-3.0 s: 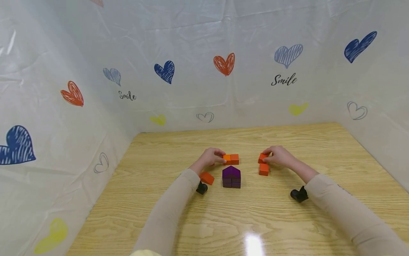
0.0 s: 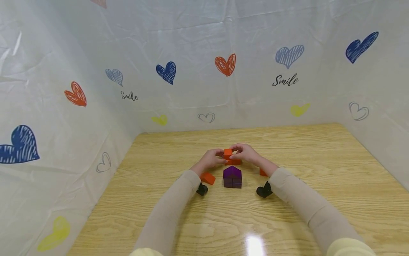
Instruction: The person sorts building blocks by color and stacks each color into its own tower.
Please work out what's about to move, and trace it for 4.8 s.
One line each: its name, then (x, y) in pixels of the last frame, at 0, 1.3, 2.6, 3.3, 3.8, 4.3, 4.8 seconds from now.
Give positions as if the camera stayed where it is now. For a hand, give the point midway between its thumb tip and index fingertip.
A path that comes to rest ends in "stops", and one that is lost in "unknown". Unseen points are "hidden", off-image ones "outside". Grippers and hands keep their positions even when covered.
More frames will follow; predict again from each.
orange cube block: (263, 172) (263, 172) (265, 170) (264, 166) (251, 158) (239, 154) (236, 154)
right hand: (228, 154) (233, 149) (266, 171) (264, 167) (252, 159) (239, 153) (236, 154)

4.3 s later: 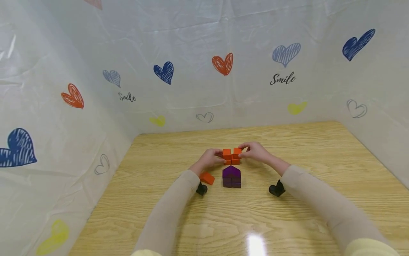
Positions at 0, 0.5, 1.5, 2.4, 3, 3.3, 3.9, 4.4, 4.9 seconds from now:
orange triangular block: (207, 178) (207, 178) (207, 178) (207, 178) (208, 178) (207, 177) (207, 166) (213, 149) (224, 145)
left hand: (225, 159) (225, 159) (225, 158) (217, 157) (205, 176) (204, 177) (204, 168) (210, 150) (221, 146)

